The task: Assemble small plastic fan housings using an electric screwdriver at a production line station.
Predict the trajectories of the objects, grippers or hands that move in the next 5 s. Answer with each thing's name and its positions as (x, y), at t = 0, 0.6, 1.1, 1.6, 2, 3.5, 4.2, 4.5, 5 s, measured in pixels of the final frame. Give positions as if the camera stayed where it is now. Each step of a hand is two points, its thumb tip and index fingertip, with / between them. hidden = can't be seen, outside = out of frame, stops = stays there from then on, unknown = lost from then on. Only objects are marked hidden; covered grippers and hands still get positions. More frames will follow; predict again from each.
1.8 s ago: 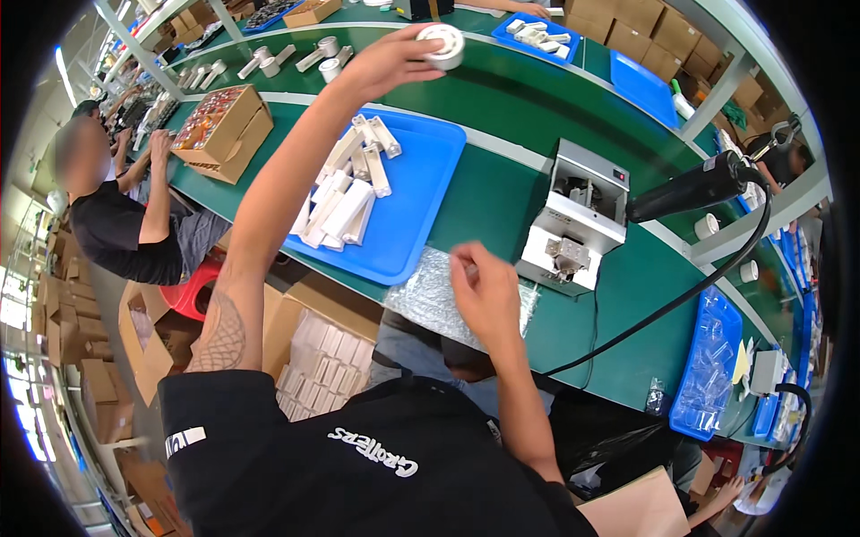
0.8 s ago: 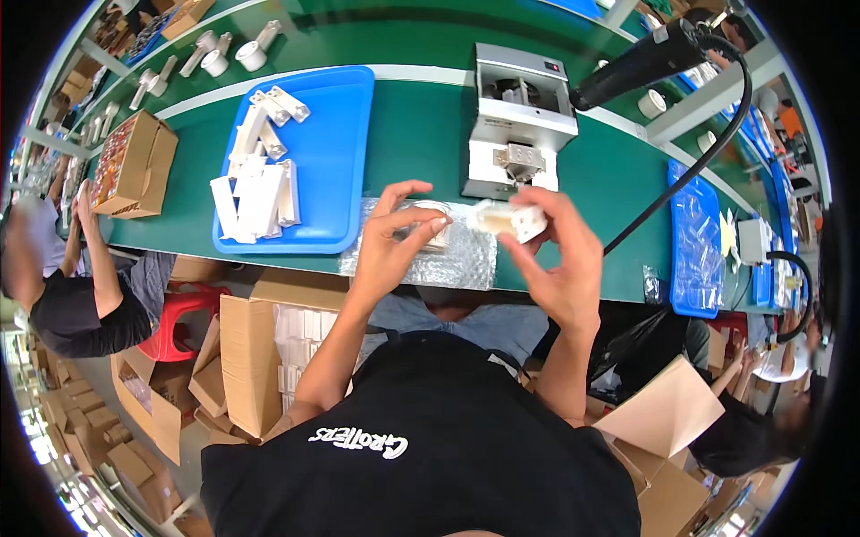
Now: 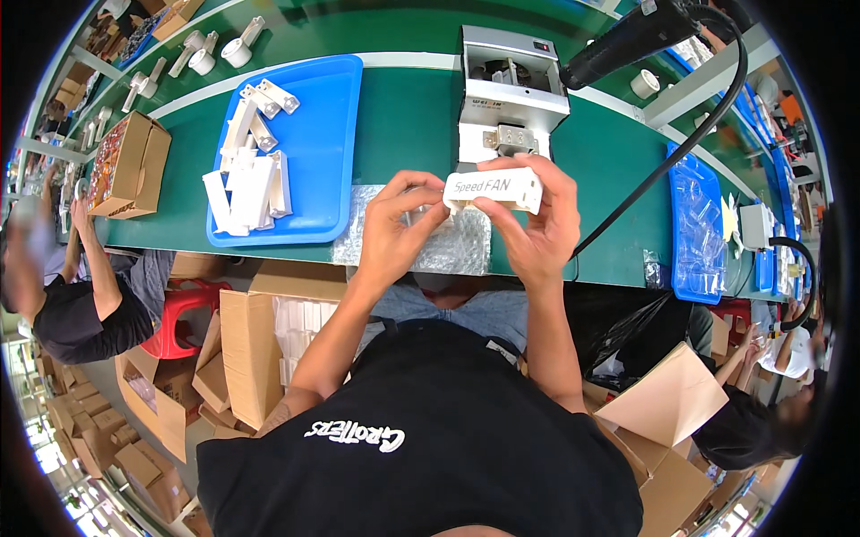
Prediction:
white round fan housing: (427, 217) (423, 219) (423, 210) (421, 217) (446, 224) (460, 206) stops
white plastic fan handle: (493, 188) (486, 185) (458, 192) (443, 202) (459, 220) (478, 177) stops
black electric screwdriver: (632, 43) (632, 43) (632, 43) (632, 43) (608, 52) (634, 113) (695, 114) (616, 83) (626, 125)
left hand: (445, 209)/(448, 197) (444, 212)/(449, 200) (445, 233)/(434, 178) (441, 236)/(433, 189) (456, 246)/(456, 201) (474, 225)/(461, 176) stops
right hand: (472, 203)/(517, 156) (467, 202)/(504, 149) (449, 206)/(465, 161) (451, 215)/(452, 163) (671, 47)/(654, 31) (722, 159)/(599, 49) (766, 158)/(723, 52) (735, 123)/(670, 26) (731, 156)/(617, 42)

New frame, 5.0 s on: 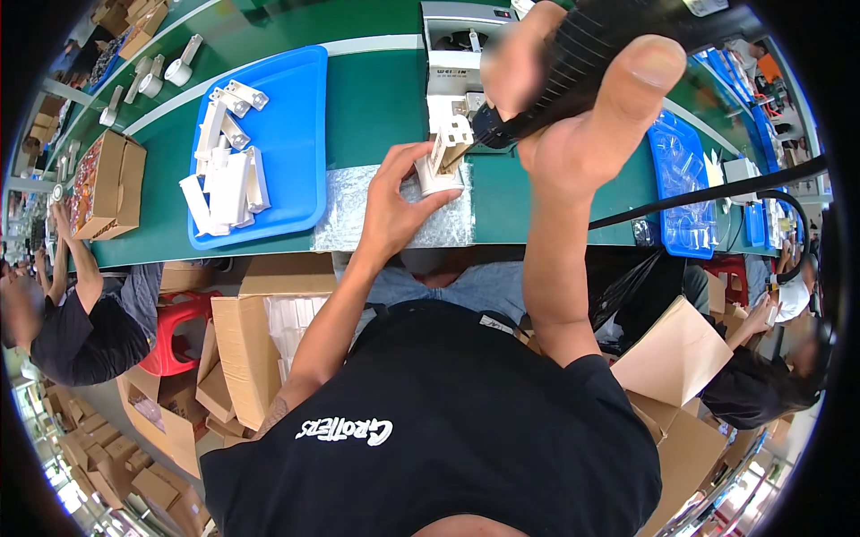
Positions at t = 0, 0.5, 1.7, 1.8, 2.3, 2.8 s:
black electric screwdriver: (591, 64) (584, 53) (713, 123) (738, 123) (693, 52) (616, 57)
right hand: (702, 78)/outside (667, 35)/outside unknown

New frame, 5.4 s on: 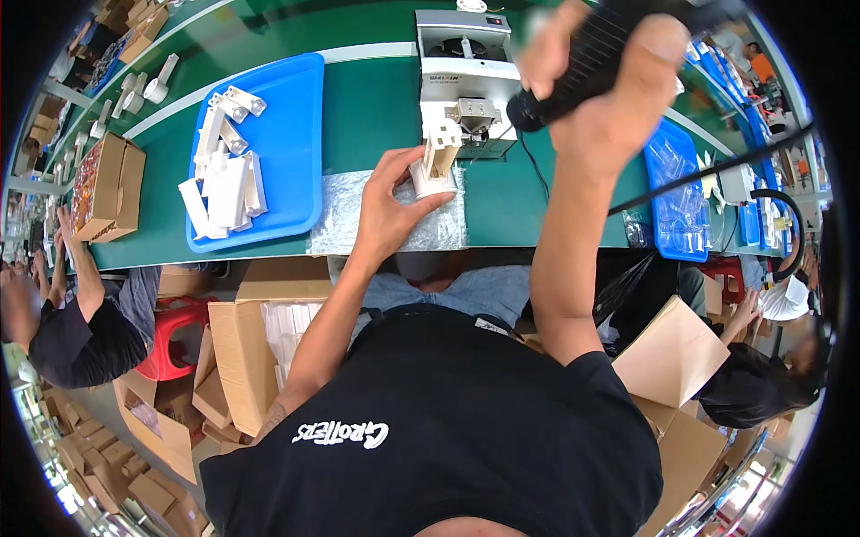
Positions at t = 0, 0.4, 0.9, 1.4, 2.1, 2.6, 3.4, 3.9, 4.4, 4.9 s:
white round fan housing: (433, 181) (436, 184) (425, 175) (417, 186) (426, 169) (433, 186) (321, 103) (295, 11) (270, 29) (270, 29)
white plastic fan handle: (442, 149) (445, 155) (434, 144) (432, 149) (425, 122) (457, 155) (317, 40) outside (284, 8) (284, 8)
black electric screwdriver: (598, 56) (566, 67) (543, 42) (561, 75) (600, 43) stops
white round fan housing: (472, 5) (472, 5) (472, 5) (472, 5) (472, 5) (472, 5) (472, 5) (472, 5) (472, 5) outside
left hand: (448, 197)/(427, 151) (451, 198)/(430, 152) (445, 192)/(424, 147) (454, 202)/(435, 153) (437, 190)/(412, 144) (417, 208)/(399, 168) (342, 139)/(331, 105) (305, 17)/(297, 28) outside outside
right hand: (705, 79)/outside (649, 77)/outside (562, 59)/outside (557, 83)/(509, 15) (529, 180)/(539, 154) (408, 194)/(417, 193) (458, 206)/(462, 205) (460, 201)/(465, 204) (459, 202)/(464, 203) (456, 192)/(458, 193)

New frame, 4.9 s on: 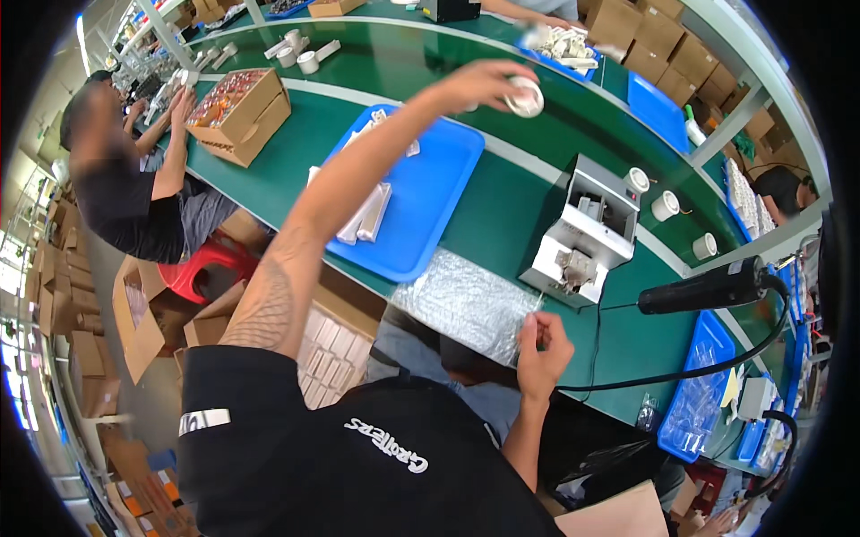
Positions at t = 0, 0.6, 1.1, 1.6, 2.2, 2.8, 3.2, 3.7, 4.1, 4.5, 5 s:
black electric screwdriver: (705, 287) (705, 287) (705, 287) (705, 287) (705, 287) (705, 287) (705, 287) (705, 287) (705, 287) (705, 287) (733, 347)
white round fan housing: (524, 97) (325, 290) (487, 304) (509, 321) (507, 312) (505, 317) (511, 307) (509, 321) (515, 323) (505, 325) (510, 309)
white plastic fan handle: hidden (355, 219) (570, 288) (586, 320) (546, 306) (534, 307) (536, 270) (538, 293) (528, 295) (528, 303) (513, 284)
left hand: (530, 91)/(536, 84) (306, 300)/(326, 269) (485, 317)/(498, 303) (520, 306)/(521, 304) (513, 335)/(522, 289) (512, 336)/(521, 295) (519, 320)/(523, 279) (510, 324)/(520, 292) (509, 325)/(514, 290) (507, 334)/(522, 297) (507, 327)/(514, 287)
right hand: (526, 318)/(528, 320) (378, 222)/(368, 198) (551, 286)/(555, 265) (563, 306)/(587, 296) (526, 313)/(551, 286) (517, 321)/(534, 293) (564, 314)/(584, 297) (537, 314)/(550, 306) (511, 361)/(520, 356) (624, 284)/(678, 282) (708, 323)/(728, 283)

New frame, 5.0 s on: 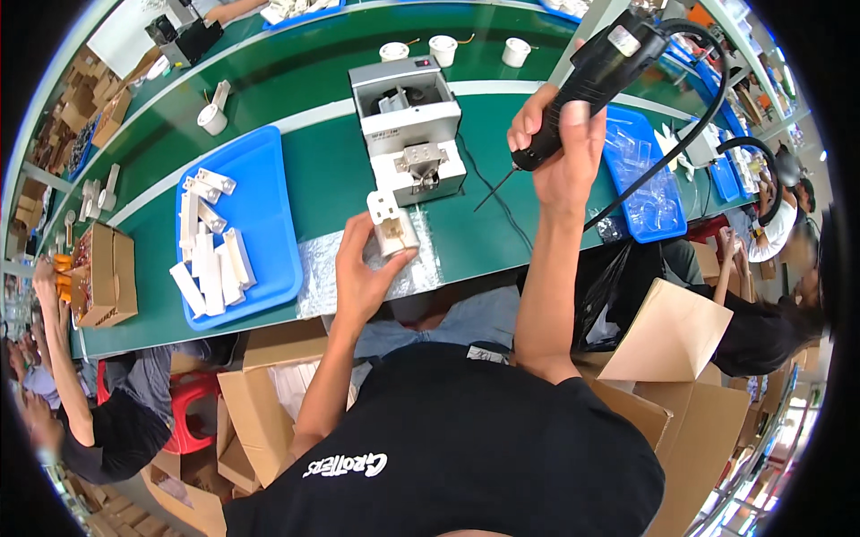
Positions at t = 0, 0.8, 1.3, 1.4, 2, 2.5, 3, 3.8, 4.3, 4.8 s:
black electric screwdriver: (589, 89) (451, 78) (463, 104) (468, 90) (505, 93) (459, 53) (469, 93) (446, 126) (635, 86) (519, 71)
white round fan housing: (396, 239) (403, 234) (404, 226) (406, 223) (404, 240) (405, 233) stops
white plastic fan handle: (386, 216) (403, 203) (408, 193) (410, 188) (409, 208) (402, 206) (405, 201) (412, 204) (410, 204) (401, 200)
left hand: (411, 254)/(388, 218) (417, 248)/(394, 206) (419, 241)/(394, 199) (422, 240)/(398, 197) (419, 253)/(394, 213) (421, 252)/(396, 210) stops
right hand: (573, 105)/(568, 59) (448, 20)/(442, 14) (468, 104)/(442, 78) (466, 97)/(444, 64) (465, 112)/(473, 56) (437, 6)/(443, 0) (464, 39)/(460, 18) (415, 119)/(406, 138) (708, 104)/(586, 76) (564, 2)/outside

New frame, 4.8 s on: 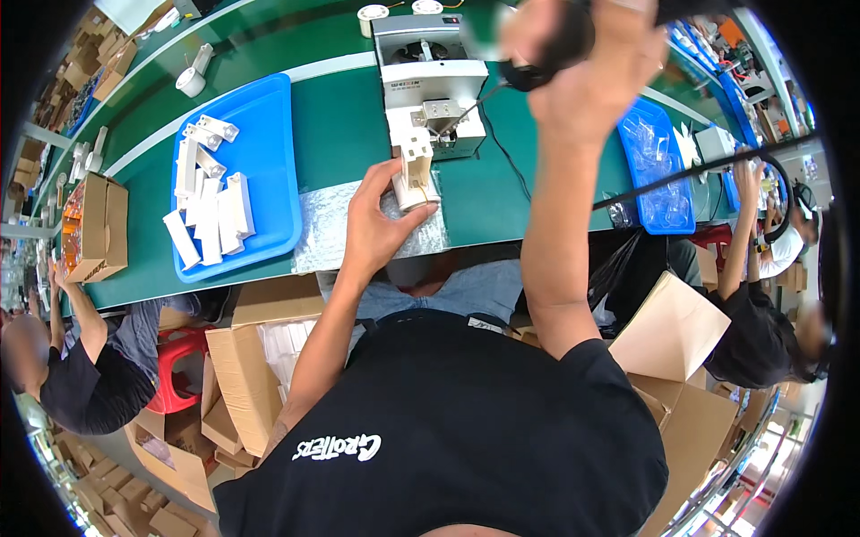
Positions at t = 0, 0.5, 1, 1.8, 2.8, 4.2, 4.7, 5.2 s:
black electric screwdriver: (578, 34) (543, 33) (507, 66) (580, 46) (538, 72) (609, 115) (598, 120) (563, 99)
white round fan housing: (415, 192) (416, 198) (416, 196) (417, 195) (419, 199) (362, 174) (257, 56) (206, 74)
white plastic fan handle: (417, 158) (421, 163) (423, 161) (421, 158) (424, 165) (333, 113) (266, 30) (221, 45)
left hand: (432, 209)/(412, 164) (433, 214)/(411, 169) (435, 211)/(412, 165) (434, 208)/(411, 162) (438, 210)/(412, 163) (366, 225)/(347, 141) (260, 45)/(250, 59) (285, 22)/(271, 26)
right hand: outside (540, 2)/outside (496, 50)/(478, 37) (563, 13)/(540, 28) (494, 65)/(473, 82) (544, 162)/(546, 148) (535, 174)/(528, 172) (517, 167)/(509, 167)

